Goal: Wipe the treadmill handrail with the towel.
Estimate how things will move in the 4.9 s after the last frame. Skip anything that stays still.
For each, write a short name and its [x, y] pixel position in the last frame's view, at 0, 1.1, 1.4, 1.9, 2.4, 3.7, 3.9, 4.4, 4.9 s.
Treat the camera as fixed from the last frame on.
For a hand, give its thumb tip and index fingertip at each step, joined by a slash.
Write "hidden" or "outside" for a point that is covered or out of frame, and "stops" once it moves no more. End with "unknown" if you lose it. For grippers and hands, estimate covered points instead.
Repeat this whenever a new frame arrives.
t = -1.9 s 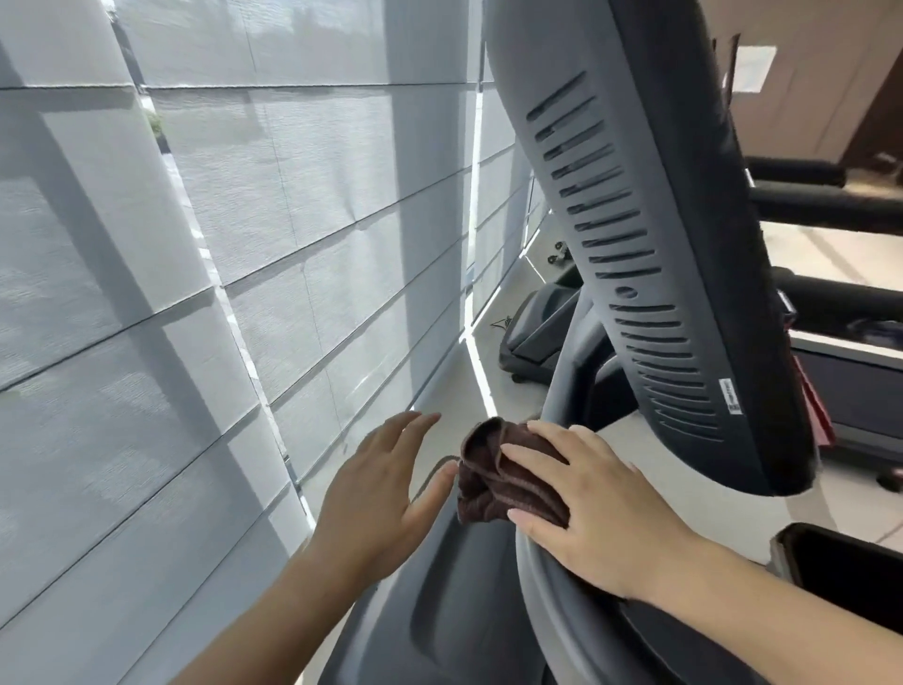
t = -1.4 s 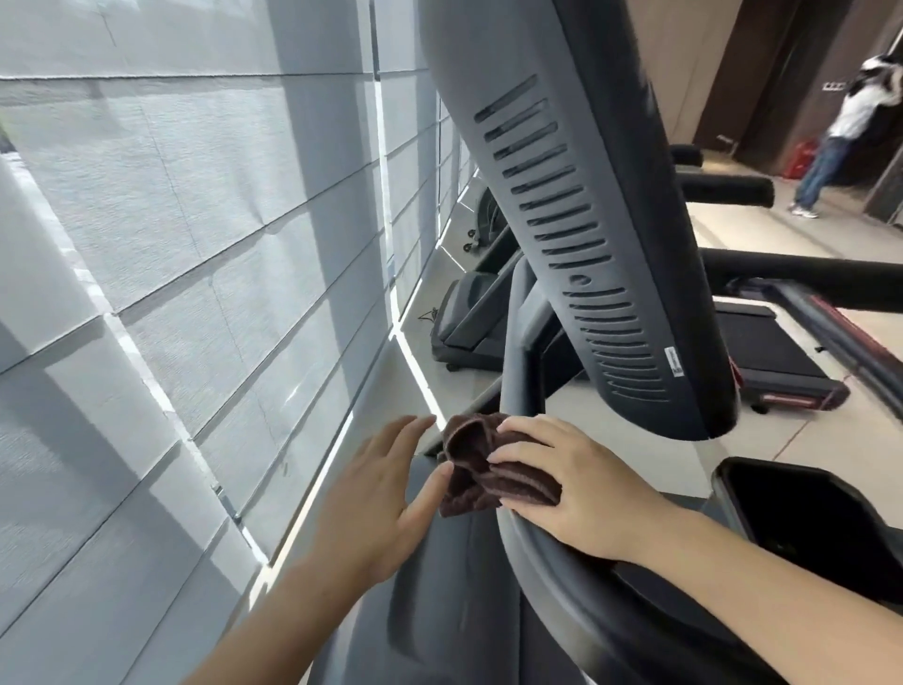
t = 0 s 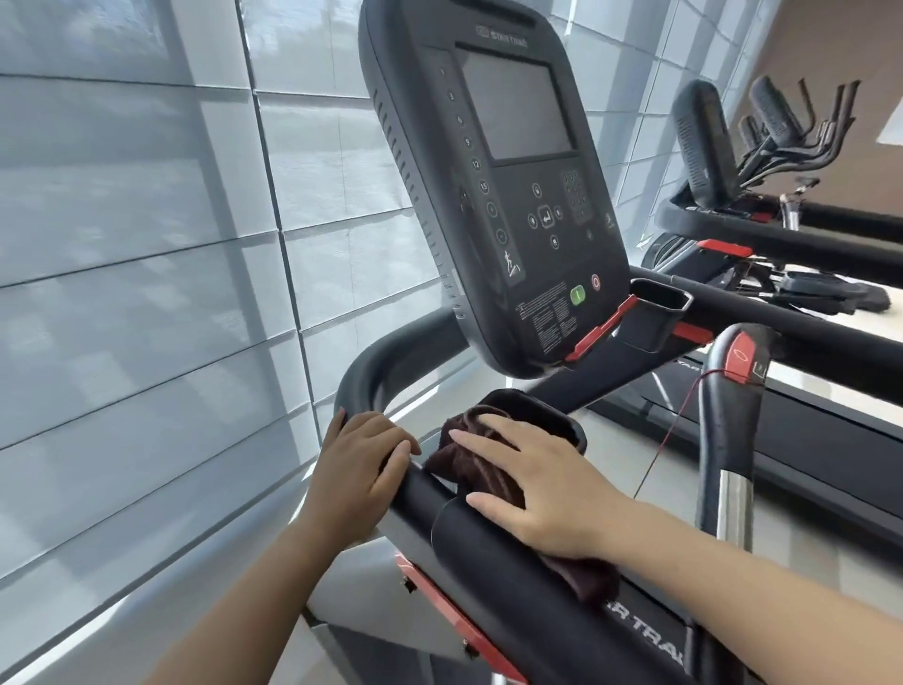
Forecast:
dark brown towel: [487, 473] [528, 493] [525, 486] [559, 482] [561, 493] [553, 503] [540, 494] [574, 516] [505, 497]
left hand: [398, 437]/[417, 460] [375, 399]/[372, 368] [375, 399]/[377, 372] [437, 387]/[450, 388] [448, 393]/[454, 401] [450, 402]/[459, 413] [453, 397]/[460, 408] [437, 407]/[449, 406] [389, 458]/[392, 431]
right hand: [467, 493]/[449, 427] [452, 435]/[439, 414] [453, 429]/[441, 411] [531, 412]/[526, 381] [540, 413]/[542, 386] [562, 433]/[578, 408] [561, 411]/[576, 393] [576, 435]/[576, 405] [497, 479]/[481, 443]

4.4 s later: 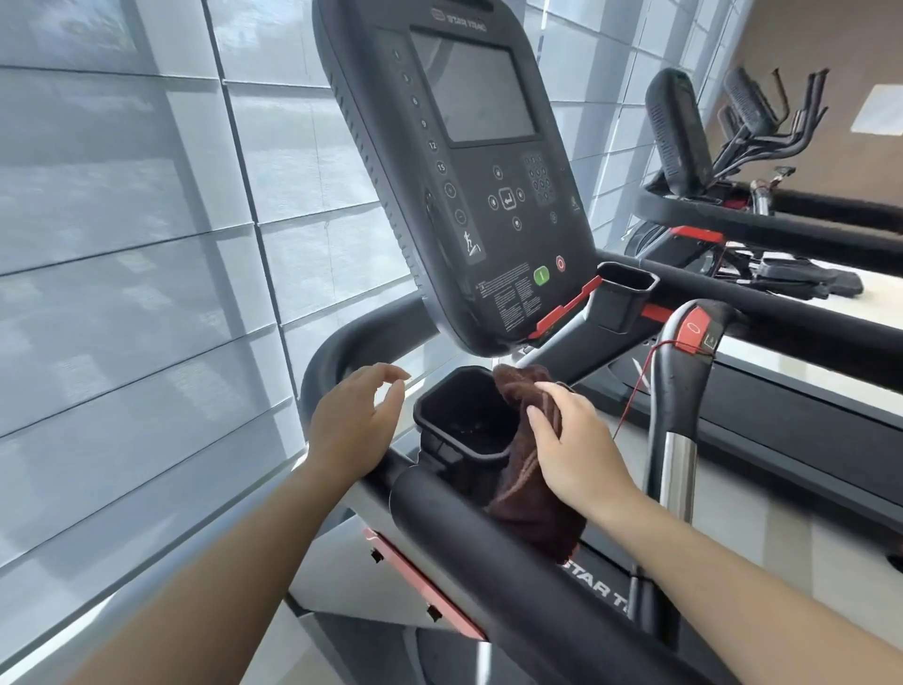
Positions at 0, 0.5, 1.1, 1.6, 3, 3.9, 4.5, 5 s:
dark brown towel: [529, 480] [458, 461] [498, 663] outside outside outside hidden hidden
left hand: [397, 381]/[411, 381] [348, 429]/[352, 405] [366, 481]/[379, 450] [398, 492]/[423, 462] outside/[732, 680] outside/[717, 664] outside outside
right hand: [530, 403]/[532, 376] [450, 443]/[436, 411] [465, 555]/[499, 500] [529, 572]/[550, 539] outside outside unknown

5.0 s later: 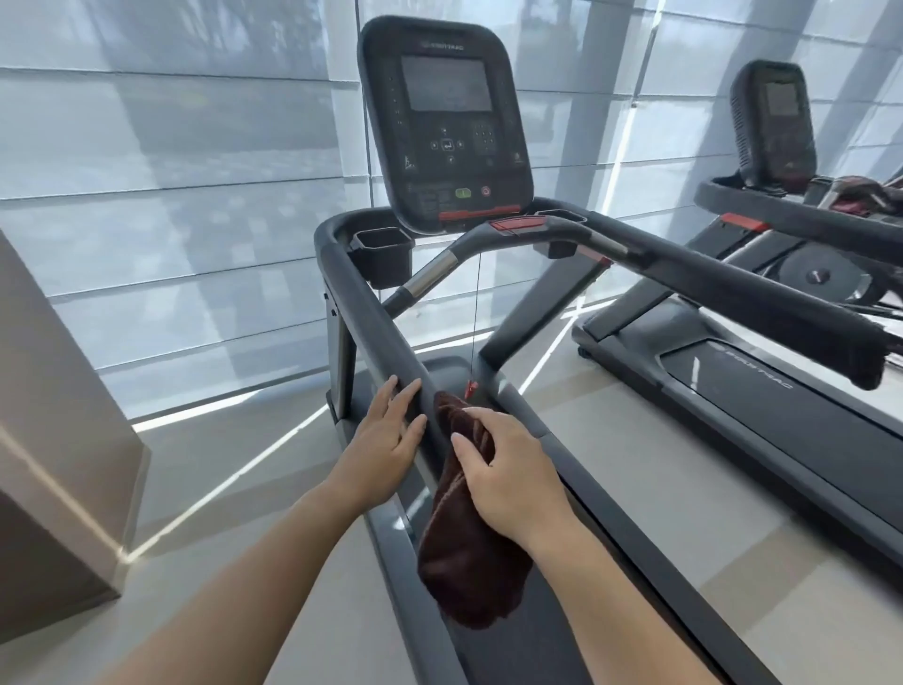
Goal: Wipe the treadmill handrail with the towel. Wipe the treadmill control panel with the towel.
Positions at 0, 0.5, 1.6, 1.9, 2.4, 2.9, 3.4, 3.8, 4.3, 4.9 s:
dark brown towel: [466, 530] [468, 514] [471, 283] [403, 297] [409, 299] [440, 268] [468, 248] [473, 246] [472, 249] [501, 236]
left hand: [424, 414]/[420, 375] [427, 388]/[423, 362] [401, 325]/[373, 313] [366, 290]/[344, 282] [364, 287]/[340, 277] [376, 291]/[354, 271] [387, 280]/[376, 266] [433, 249]/[433, 269] [433, 245]/[431, 269] [440, 238]/[442, 258]
right hand: [454, 432]/[456, 402] [452, 428]/[455, 405] [445, 254]/[429, 245] [395, 283]/[381, 272] [388, 280]/[387, 277] [423, 248]/[420, 243] [458, 225]/[453, 219] [464, 231]/[460, 223] [454, 229]/[459, 226] [494, 216]/[495, 214]

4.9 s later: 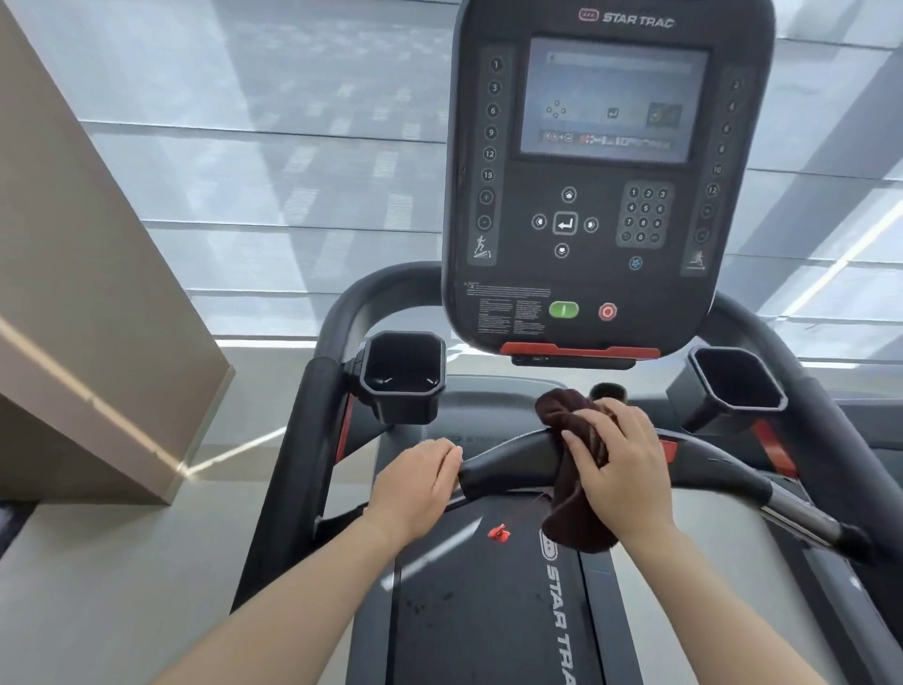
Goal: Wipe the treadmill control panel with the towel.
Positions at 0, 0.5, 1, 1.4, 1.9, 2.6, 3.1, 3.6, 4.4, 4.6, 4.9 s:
dark brown towel: [570, 477] [606, 477] [636, 479] [637, 467] [689, 474] [742, 489] [776, 509] [807, 525] [820, 534] [827, 538] [853, 467]
left hand: [454, 450]/[452, 476] [548, 428]/[534, 441] [570, 406]/[561, 432] [572, 409]/[553, 438] [599, 402]/[573, 428] [635, 414]/[602, 442] [701, 426]/[672, 447] [697, 428]/[671, 451] [761, 446]/[729, 465] [760, 444]/[728, 463] [749, 413]/[736, 433]
right hand: [573, 432]/[581, 419] [598, 413]/[605, 408] [631, 410]/[635, 391] [620, 443]/[632, 409] [675, 422]/[678, 396] [752, 468]/[750, 451] [790, 478]/[779, 467] [812, 493]/[800, 479] [822, 512]/[812, 495] [824, 491]/[812, 479] [867, 420]/[855, 407]

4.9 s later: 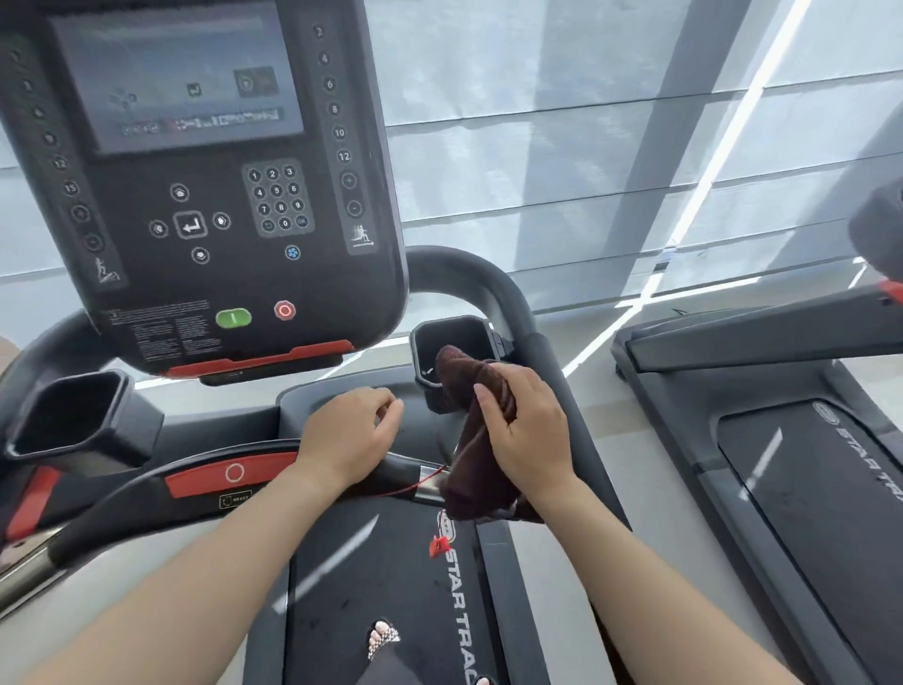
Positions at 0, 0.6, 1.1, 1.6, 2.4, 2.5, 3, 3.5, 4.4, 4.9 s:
dark brown towel: [474, 441] [458, 359] [458, 358] [429, 351] [415, 369] [430, 371] [399, 374] [405, 370] [408, 378] [434, 390]
left hand: [395, 399]/[391, 421] [369, 336]/[378, 296] [369, 339]/[385, 298] [348, 328]/[346, 282] [350, 331]/[351, 289] [350, 336]/[357, 292] [358, 381]/[365, 341] [356, 377]/[363, 338] [354, 367]/[363, 334] [350, 372]/[360, 340]
right hand: [482, 386]/[484, 372] [457, 328]/[464, 310] [458, 321]/[464, 310] [405, 327]/[411, 317] [402, 350]/[409, 339] [424, 343]/[427, 328] [393, 374]/[398, 352] [403, 373]/[406, 352] [401, 380]/[404, 358] [432, 376]/[434, 359]

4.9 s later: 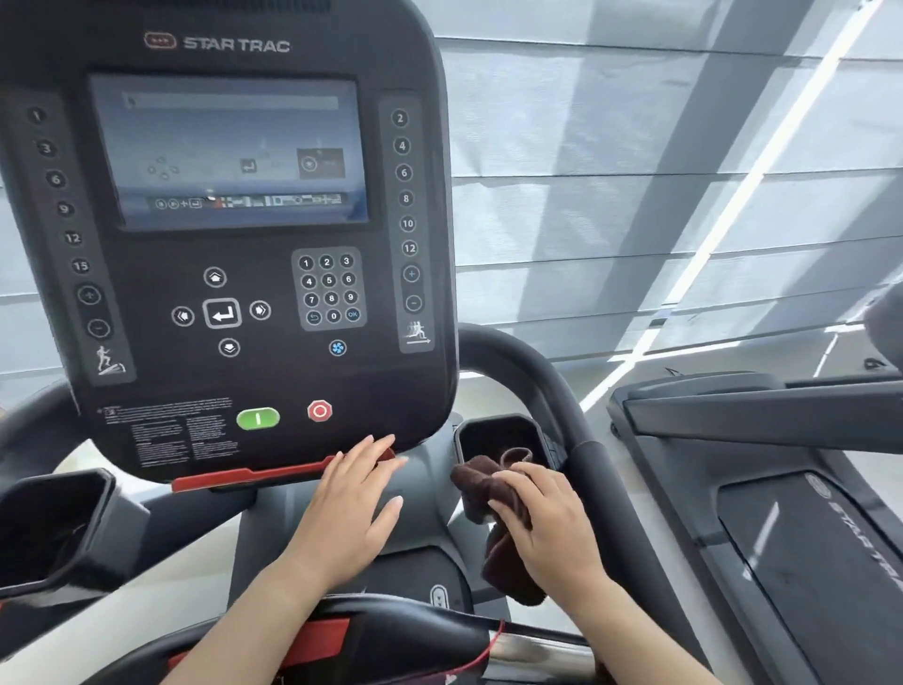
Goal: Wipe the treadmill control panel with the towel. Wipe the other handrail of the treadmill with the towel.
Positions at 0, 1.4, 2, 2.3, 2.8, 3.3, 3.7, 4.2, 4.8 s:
dark brown towel: [498, 523] [645, 644] outside outside outside outside outside outside outside
left hand: [398, 493]/[408, 451] [531, 597]/[499, 607] [530, 601]/[505, 608] [534, 614]/[530, 613] [536, 623]/[530, 620] outside outside outside outside
right hand: [495, 503]/[496, 481] [630, 623]/[657, 563] [653, 655]/[674, 606] outside/[714, 676] outside outside outside outside outside

